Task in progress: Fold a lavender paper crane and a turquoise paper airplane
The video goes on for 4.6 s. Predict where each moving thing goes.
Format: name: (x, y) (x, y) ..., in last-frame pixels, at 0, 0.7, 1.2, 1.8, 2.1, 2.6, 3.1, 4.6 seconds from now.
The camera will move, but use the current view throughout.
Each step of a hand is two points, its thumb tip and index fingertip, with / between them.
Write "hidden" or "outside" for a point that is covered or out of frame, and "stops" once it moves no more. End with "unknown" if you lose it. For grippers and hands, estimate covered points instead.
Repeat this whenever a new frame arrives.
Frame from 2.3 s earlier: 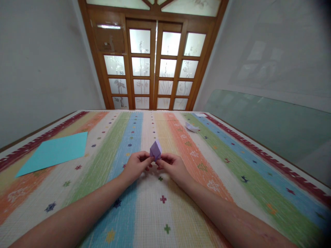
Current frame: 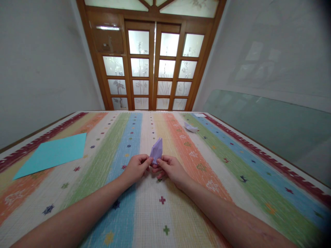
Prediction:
lavender paper crane: (156, 152) (160, 156) (160, 155) (164, 157) (166, 159) (164, 158) (154, 153) (156, 152)
left hand: (153, 159)/(152, 167) (156, 166)/(157, 164) (153, 162)/(156, 161) (153, 164)/(157, 162) (154, 167)/(161, 164) (151, 166)/(159, 159) (153, 160)/(152, 150) (153, 160)/(153, 148)
right hand: (155, 160)/(155, 164) (156, 160)/(154, 160) (157, 163)/(155, 158) (154, 164)/(153, 161) (156, 165)/(154, 159) (155, 164)/(152, 160) (155, 164)/(154, 160) (155, 161)/(160, 153)

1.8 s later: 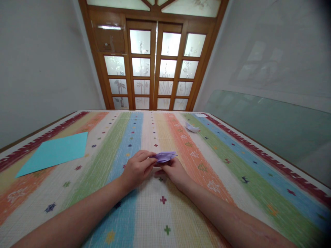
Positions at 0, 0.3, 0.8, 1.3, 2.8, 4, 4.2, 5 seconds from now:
lavender paper crane: (165, 157) (167, 159) (165, 158) (155, 153) (158, 152) (156, 158) stops
left hand: (154, 163)/(159, 162) (155, 167)/(162, 164) (152, 165)/(160, 159) (155, 160)/(153, 150) (154, 160)/(155, 148) (152, 161)/(153, 160) (153, 161)/(153, 161) (156, 158)/(155, 159)
right hand: (156, 164)/(155, 161) (157, 165)/(155, 159) (156, 164)/(153, 160) (156, 164)/(155, 159) (157, 161)/(161, 153) (161, 163)/(157, 162) (162, 163)/(156, 163) (160, 159)/(160, 155)

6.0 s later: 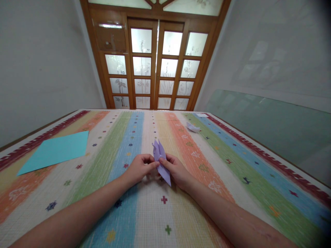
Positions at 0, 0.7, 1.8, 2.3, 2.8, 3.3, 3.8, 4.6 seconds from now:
lavender paper crane: (161, 161) (163, 167) (165, 177) (166, 178) (168, 180) (165, 181) (164, 178) (164, 171)
left hand: (160, 163)/(155, 167) (156, 154)/(160, 151) (152, 168)/(157, 169) (151, 171)/(159, 175) (154, 172)/(164, 175) (150, 167)/(157, 172) (150, 164)/(154, 167) (158, 157)/(159, 159)
right hand: (159, 159)/(157, 161) (161, 165)/(157, 165) (165, 176)/(158, 177) (166, 177)/(159, 178) (165, 178)/(155, 174) (158, 181)/(156, 178) (157, 179)/(155, 175) (157, 166)/(157, 164)

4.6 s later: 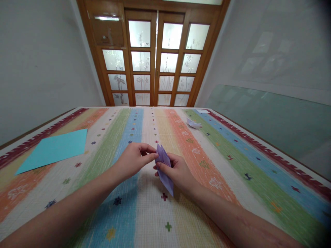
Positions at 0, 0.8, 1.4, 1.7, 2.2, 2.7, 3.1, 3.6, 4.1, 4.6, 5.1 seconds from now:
lavender paper crane: (164, 168) (164, 167) (163, 168) (163, 167) (164, 165) (164, 166) (162, 170) (163, 173) (163, 175) stops
left hand: (158, 155)/(158, 156) (159, 153)/(157, 155) (159, 153)/(155, 152) (160, 153)/(157, 147) (159, 151)/(159, 153) (156, 150)/(158, 151) (156, 151)/(155, 156) (154, 155)/(156, 157) (156, 157)/(159, 154) (156, 158)/(159, 160) (157, 155)/(157, 161)
right hand: (156, 164)/(156, 161) (157, 162)/(157, 161) (157, 162)/(156, 163) (158, 161)/(157, 164) (160, 163)/(159, 167) (160, 163)/(160, 167) (158, 169)/(158, 173) (157, 170)/(158, 172) (159, 170)/(156, 169) (157, 170)/(156, 171) (156, 171)/(157, 168)

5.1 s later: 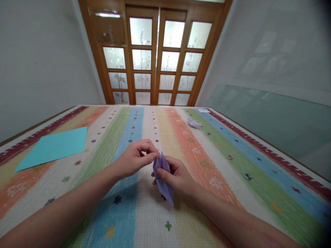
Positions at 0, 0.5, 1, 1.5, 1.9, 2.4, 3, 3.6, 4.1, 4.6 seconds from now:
lavender paper crane: (163, 176) (163, 179) (158, 177) (159, 169) (159, 169) (157, 171) (158, 170) (159, 171) (157, 171) (159, 174)
right hand: (157, 170)/(157, 167) (158, 169)/(161, 155) (156, 165)/(156, 162) (161, 158)/(159, 160) (161, 157)/(160, 159) (161, 159)/(157, 160) (160, 159)/(158, 160) (161, 159)/(158, 161) (159, 159)/(156, 161) (161, 162)/(161, 169)

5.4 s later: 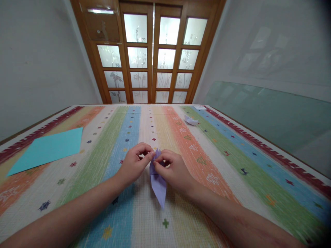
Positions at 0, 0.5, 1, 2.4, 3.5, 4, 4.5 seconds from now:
lavender paper crane: (158, 176) (157, 176) (155, 165) (159, 148) (154, 151) (155, 152) (154, 154)
left hand: (155, 153)/(154, 158) (146, 143)/(146, 147) (158, 160)/(156, 149) (154, 161)/(158, 161) (152, 152)/(152, 141) (155, 155)/(154, 149) (152, 156)/(152, 156)
right hand: (155, 163)/(156, 168) (155, 164)/(154, 168) (159, 155)/(157, 153) (156, 155)/(161, 153) (156, 155)/(162, 145) (156, 155)/(162, 144) (157, 159)/(155, 159)

